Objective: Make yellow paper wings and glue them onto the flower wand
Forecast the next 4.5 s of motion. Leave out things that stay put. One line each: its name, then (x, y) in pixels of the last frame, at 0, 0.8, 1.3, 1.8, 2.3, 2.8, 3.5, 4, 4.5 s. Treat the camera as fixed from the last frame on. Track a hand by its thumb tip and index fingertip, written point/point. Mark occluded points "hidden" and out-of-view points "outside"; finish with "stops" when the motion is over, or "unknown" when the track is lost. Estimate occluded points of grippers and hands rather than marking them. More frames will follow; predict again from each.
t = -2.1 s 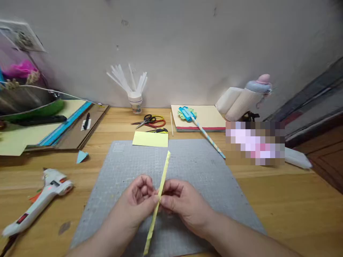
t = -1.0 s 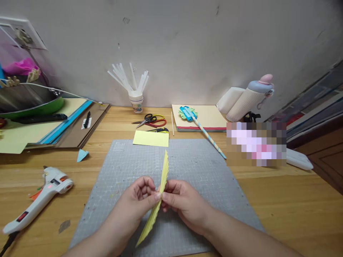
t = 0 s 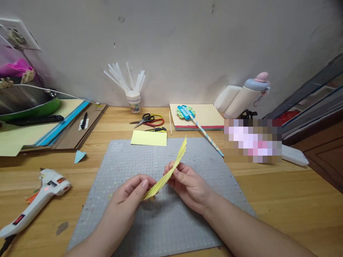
pleated yellow paper: (170, 173) (160, 188) (158, 188) (161, 190) (169, 174) (162, 197) (160, 196) (159, 196) (160, 192)
left hand: (152, 180)/(156, 186) (157, 195)/(158, 197) (158, 192)/(155, 198) (160, 195)/(161, 196) (119, 168)/(119, 168) (160, 190)/(165, 200) (163, 191)/(163, 203) (162, 189)/(161, 200) (162, 190)/(164, 193)
right hand: (173, 169)/(170, 168) (158, 193)/(157, 188) (158, 193)/(156, 186) (159, 192)/(161, 190) (168, 176)/(168, 173) (163, 204)/(166, 207) (161, 189)/(154, 214) (160, 190)/(154, 206) (160, 188)/(155, 205)

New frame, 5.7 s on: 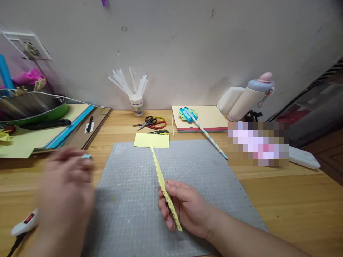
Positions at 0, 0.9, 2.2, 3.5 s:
pleated yellow paper: (163, 187) (160, 191) (162, 190) (151, 183)
left hand: (103, 159)/(104, 156) (160, 188)/(164, 189) (164, 193)/(161, 195) (152, 181)/(154, 182)
right hand: (165, 182)/(161, 196) (160, 189)/(157, 203) (159, 196)/(160, 212) (162, 199)/(155, 201)

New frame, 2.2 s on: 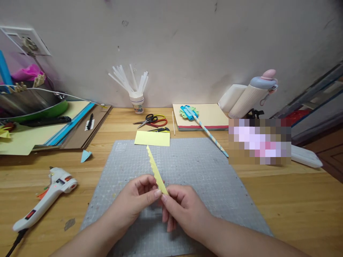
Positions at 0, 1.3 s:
pleated yellow paper: (162, 188) (151, 181)
left hand: (164, 190)/(161, 193) (153, 179)/(155, 179)
right hand: (160, 194)/(161, 209) (163, 196)/(156, 199)

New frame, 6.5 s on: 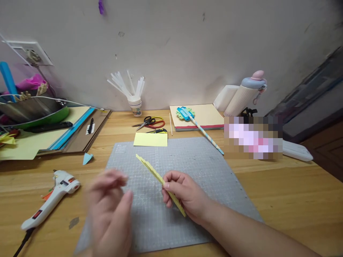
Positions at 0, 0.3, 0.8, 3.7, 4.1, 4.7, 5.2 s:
pleated yellow paper: (163, 183) (157, 185) (159, 179) (151, 176) (142, 170) (157, 180) (157, 184)
left hand: (136, 182)/(127, 175) (165, 187)/(161, 185) (160, 182)/(159, 174) (152, 178)/(152, 173) (144, 172)/(143, 169) (159, 184)/(157, 180) (160, 187)/(157, 185)
right hand: (163, 185)/(166, 188) (163, 192)/(165, 197) (164, 188)/(161, 184) unknown

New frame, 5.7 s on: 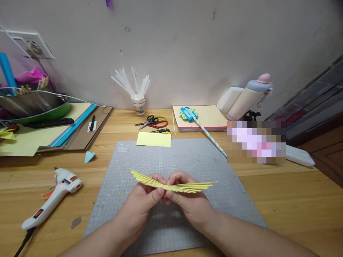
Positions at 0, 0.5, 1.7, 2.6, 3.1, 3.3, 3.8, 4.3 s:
pleated yellow paper: (164, 186) (167, 191) (161, 183) (155, 176) (156, 181) (153, 183) (154, 173) (156, 177)
thin wooden stick: (174, 124) (174, 124) (174, 124) (174, 124) (173, 119) (173, 118) (142, 172) (140, 179)
left hand: (168, 187)/(166, 189) (165, 187)/(164, 195) (163, 185)/(163, 189) (157, 177)/(156, 180) (157, 176)/(158, 178) (153, 175)/(154, 176) (158, 175)/(157, 172) (161, 185)/(161, 176)
right hand: (165, 194)/(170, 188) (173, 198)/(165, 198) (164, 189)/(163, 194) (175, 150)/(174, 155) unknown

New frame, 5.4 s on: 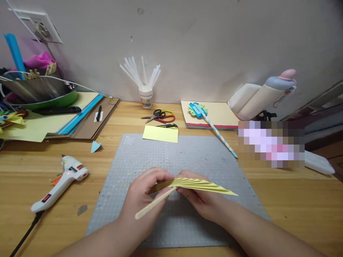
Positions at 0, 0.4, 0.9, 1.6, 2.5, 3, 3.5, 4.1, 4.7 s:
thin wooden stick: (156, 202) (155, 195) (153, 191) (156, 222) (157, 216) (156, 202) (154, 190) (153, 192) (152, 185)
left hand: (171, 185)/(173, 179) (169, 186)/(172, 181) (176, 188)/(177, 184) (169, 190)/(169, 169) (169, 191)/(168, 173) (171, 188)/(176, 182) (173, 185)/(177, 182) (176, 189)/(176, 187) (173, 188)/(176, 195)
right hand: (179, 187)/(175, 193) (178, 186)/(176, 192) (178, 187)/(172, 192) (178, 188)/(175, 197) (181, 187)/(178, 195) (179, 186)/(176, 191) (179, 186)/(173, 188) (178, 187)/(173, 193) (183, 181)/(174, 195)

